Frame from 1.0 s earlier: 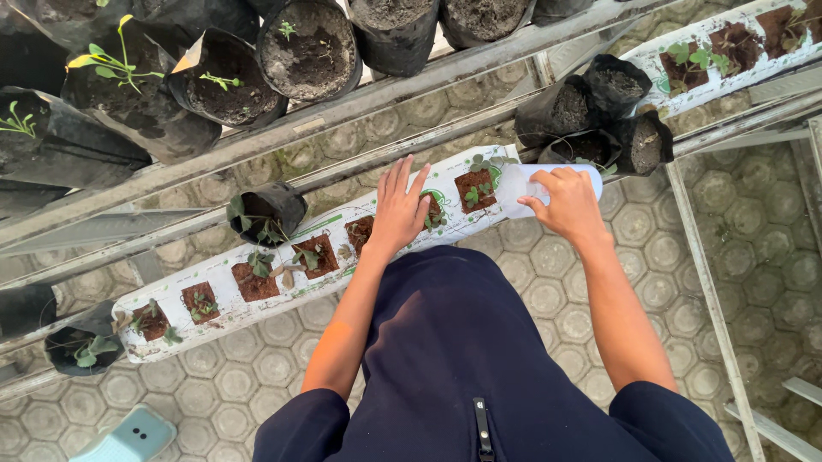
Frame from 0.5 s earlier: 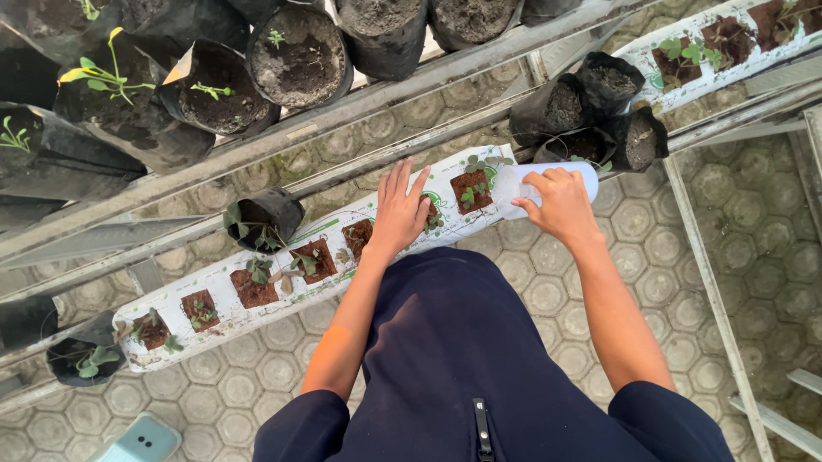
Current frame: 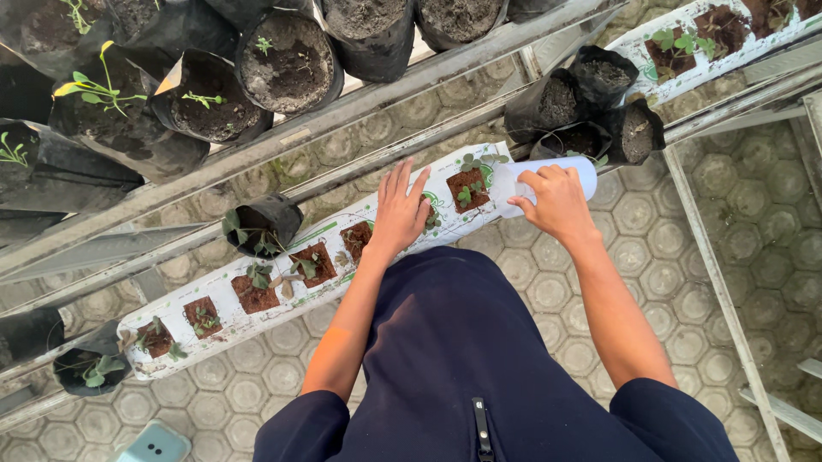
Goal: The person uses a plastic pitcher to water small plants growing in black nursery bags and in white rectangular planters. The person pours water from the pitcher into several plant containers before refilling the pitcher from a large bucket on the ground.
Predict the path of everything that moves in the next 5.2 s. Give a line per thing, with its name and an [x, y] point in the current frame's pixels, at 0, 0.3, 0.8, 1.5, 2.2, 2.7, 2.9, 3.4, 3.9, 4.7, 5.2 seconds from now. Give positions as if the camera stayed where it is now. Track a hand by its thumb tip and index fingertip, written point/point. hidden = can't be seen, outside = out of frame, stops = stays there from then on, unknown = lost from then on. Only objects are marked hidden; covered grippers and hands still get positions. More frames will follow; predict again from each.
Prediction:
translucent plastic pitcher: [543, 185] [544, 184] [546, 186] [548, 184] [548, 185] [549, 184] [549, 185] [549, 181] [557, 162] [434, 189] [328, 234]
left hand: [427, 201]/[427, 168] [426, 201]/[427, 168] [427, 201]/[427, 168] [425, 200]/[423, 168] [424, 200]/[422, 168] [424, 200]/[421, 168] [423, 201]/[421, 168] [420, 201]/[418, 170] [425, 200]/[421, 168] [421, 228]/[382, 187] [366, 266]/[295, 228]
right hand: [511, 202]/[522, 182] [510, 201]/[521, 182] [510, 203]/[522, 184] [518, 202]/[530, 182] [513, 205]/[524, 184] [512, 204]/[523, 184] [510, 204]/[521, 184] [508, 202]/[518, 181] [514, 195]/[520, 174] [442, 196]/[447, 171] [351, 224]/[348, 203]

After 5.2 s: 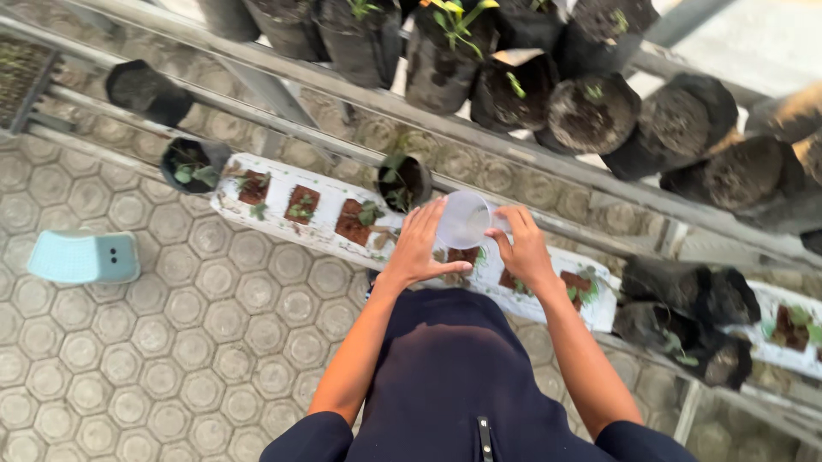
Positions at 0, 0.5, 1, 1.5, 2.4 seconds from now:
translucent plastic pitcher: [464, 222] [445, 202] [517, 200] [612, 209] outside
left hand: [470, 269]/[444, 198] [452, 235]/[427, 168] [516, 228]/[507, 157] [604, 239]/[633, 158] outside
right hand: [487, 229]/[498, 213] [471, 210]/[481, 195] [548, 208]/[561, 192] [648, 231]/[665, 221] outside

